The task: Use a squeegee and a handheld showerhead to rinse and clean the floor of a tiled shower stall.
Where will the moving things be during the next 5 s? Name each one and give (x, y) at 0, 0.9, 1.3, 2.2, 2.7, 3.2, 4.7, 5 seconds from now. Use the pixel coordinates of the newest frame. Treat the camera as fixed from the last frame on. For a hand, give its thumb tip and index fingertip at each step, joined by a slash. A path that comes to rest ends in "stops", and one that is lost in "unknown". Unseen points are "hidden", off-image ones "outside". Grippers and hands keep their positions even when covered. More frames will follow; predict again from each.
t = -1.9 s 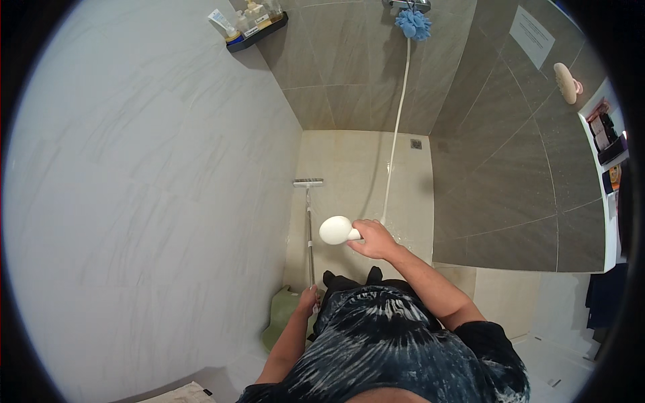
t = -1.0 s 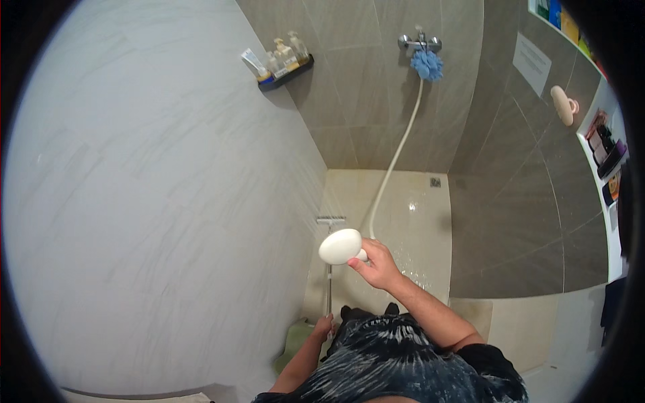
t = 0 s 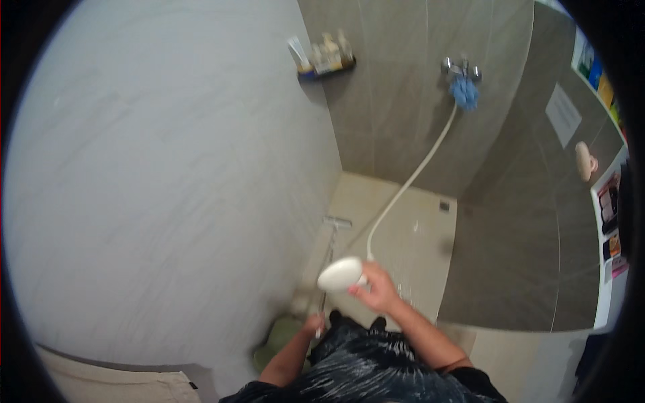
white handheld showerhead: (342, 275) (314, 274) (370, 255) (406, 249) (456, 250) (459, 257) (450, 77) (441, 59)
long-handled squeegee brush: (331, 252) (311, 267) (313, 267) (312, 267) (312, 267) (313, 266) (333, 245) (340, 234)
left hand: (321, 310)/(322, 321) (302, 307)/(300, 314) (303, 309)/(302, 317) (301, 309)/(301, 318) (302, 311)/(302, 319) (303, 308)/(302, 317) (314, 278)/(313, 286) (319, 272)/(319, 280)
right hand: (348, 287)/(348, 269) (316, 285)/(322, 271) (356, 270)/(361, 260) (400, 261)/(396, 258) (449, 262)/(440, 260) (453, 269)/(445, 262) (449, 85)/(451, 89) (440, 65)/(446, 71)

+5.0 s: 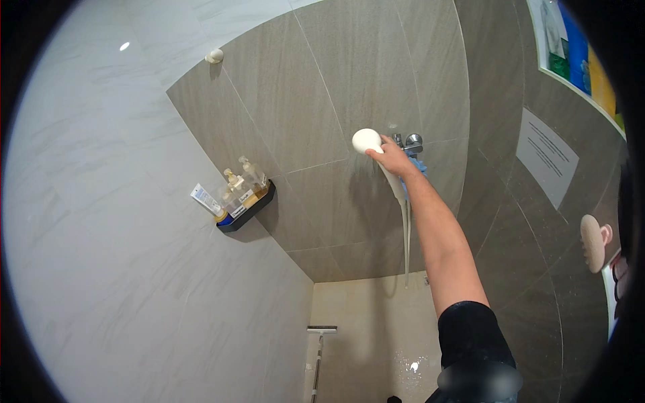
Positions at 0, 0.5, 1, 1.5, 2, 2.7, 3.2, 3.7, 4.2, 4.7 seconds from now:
white handheld showerhead: (368, 142) (366, 132) (355, 135) (377, 129) (423, 255) (435, 357) outside outside outside outside
long-handled squeegee brush: (317, 368) (321, 370) (316, 370) (323, 370) (320, 387) (310, 395) (299, 396) (296, 399) (300, 400) (302, 400)
right hand: (368, 153)/(379, 153) (368, 139)/(376, 139) (365, 142)/(372, 143) (377, 141)/(383, 140) (414, 272)/(412, 258) (426, 373)/(437, 351) outside outside outside outside

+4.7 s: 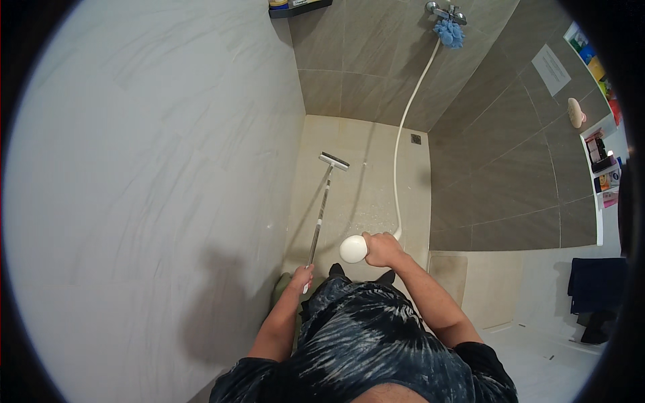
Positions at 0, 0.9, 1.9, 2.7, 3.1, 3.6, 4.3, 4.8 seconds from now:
white handheld showerhead: (354, 249) (389, 239) (398, 232) (353, 225) (369, 233) (375, 229) (436, 187) (473, 161)
long-handled squeegee brush: (319, 222) (319, 222) (318, 223) (318, 222) (318, 221) (320, 221) (319, 202) (337, 179)
left hand: (313, 263)/(312, 270) (311, 263)/(312, 269) (311, 264)/(310, 271) (311, 263)/(309, 270) (308, 261)/(308, 267) (311, 262)/(311, 269) (297, 294)/(293, 297) (295, 290)/(291, 291)
right hand: (370, 253)/(369, 243) (403, 244)/(404, 235) (410, 241)/(413, 232) (364, 232)/(365, 221) (381, 238)/(381, 230) (385, 237)/(387, 229) (433, 207)/(433, 196) (459, 178)/(461, 170)

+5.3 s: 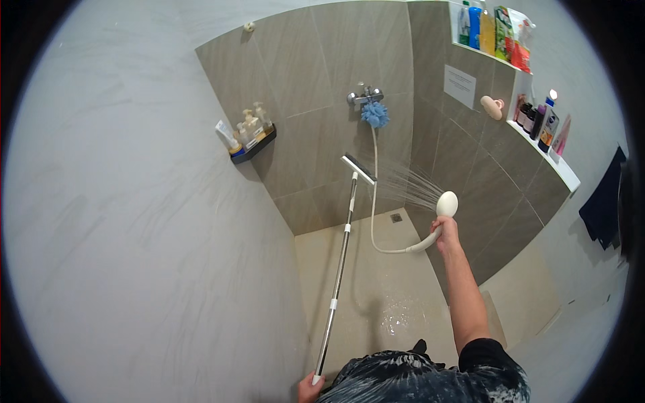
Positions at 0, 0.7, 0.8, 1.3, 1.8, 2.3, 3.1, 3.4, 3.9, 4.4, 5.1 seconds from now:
white handheld showerhead: (446, 206) (460, 144) (462, 137) (468, 154) (466, 162) (470, 171) (463, 175) (456, 193) (448, 239) (435, 268) (454, 237)
long-handled squeegee brush: (341, 267) (360, 250) (365, 252) (370, 252) (368, 257) (363, 260) (360, 262) (358, 264) (335, 306) (345, 336) (333, 303)
left hand: (324, 377)/(319, 376) (320, 381)/(316, 378) (321, 383)/(317, 380) (324, 381)/(322, 384) (326, 381)/(321, 383) (324, 379)/(318, 382) (321, 379)/(316, 379) (318, 377)/(310, 377) (309, 378)/(305, 372) (337, 389)/(334, 389) (329, 379)/(326, 387)
right hand: (437, 221)/(437, 219) (450, 160)/(452, 158) (452, 155)/(453, 152) (457, 169)/(458, 168) (459, 180)/(460, 176) (463, 191)/(463, 184) (458, 196)/(458, 189) (453, 215)/(454, 208) (447, 259)/(445, 249) (432, 286)/(430, 273) (455, 259)/(453, 249)

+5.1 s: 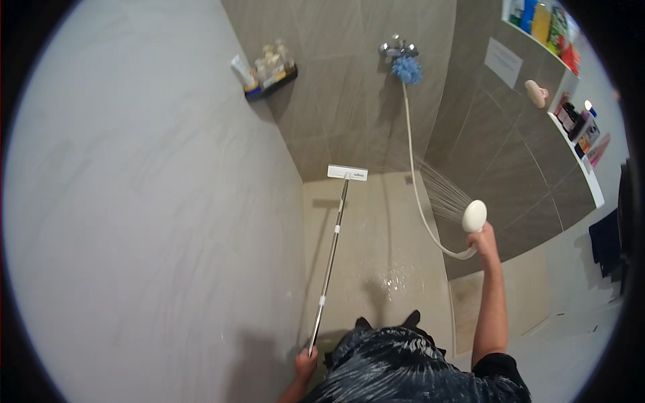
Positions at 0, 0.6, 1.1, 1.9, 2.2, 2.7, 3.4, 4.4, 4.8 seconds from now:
white handheld showerhead: (474, 217) (521, 124) (500, 129) (474, 147) (466, 147) (460, 138) (468, 144) (487, 147) (495, 135)
long-handled squeegee brush: (330, 265) (347, 210) (362, 231) (359, 247) (348, 249) (351, 245) (369, 249) (364, 239) (369, 241)
left hand: (316, 348)/(311, 356) (297, 330)/(291, 330) (306, 328)/(296, 326) (304, 339)/(295, 338) (299, 342)/(290, 342) (295, 339)/(286, 338) (299, 334)/(290, 332) stops
right hand: (471, 240)/(470, 228) (511, 144)/(513, 145) (497, 151)/(498, 148) (472, 165)/(472, 161) (466, 165)/(471, 158) (458, 157)/(461, 151) (464, 163)/(464, 162) (479, 163)/(479, 164) (488, 151)/(488, 153)

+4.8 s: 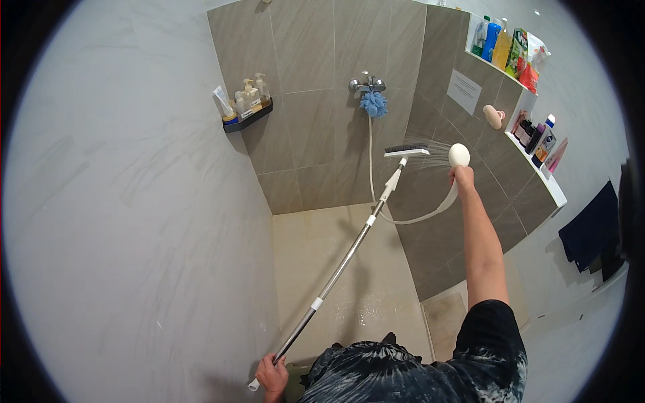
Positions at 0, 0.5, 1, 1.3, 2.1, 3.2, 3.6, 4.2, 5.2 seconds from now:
white handheld showerhead: (459, 156) (470, 155) (479, 157) (480, 154) (468, 158) (380, 272) (369, 291) (354, 312) (344, 307)
long-handled squeegee brush: (345, 262) (354, 265) (357, 267) (360, 267) (359, 267) (316, 304) (312, 310) (304, 295) (303, 291)
left hand: (283, 358)/(273, 357) (282, 359)/(272, 357) (281, 361)/(271, 359) (281, 361)/(271, 359) (281, 358)/(271, 356) (304, 347)/(295, 348) (318, 339)/(315, 344) (309, 317)/(313, 319) (307, 323)/(308, 323)
right hand: (452, 171)/(453, 173) (462, 170)/(463, 171) (471, 171)/(471, 171) (470, 169)/(471, 170) (461, 173)/(462, 171) (392, 273)/(390, 267) (381, 290)/(378, 284) (366, 311)/(362, 305) (346, 313)/(349, 301)

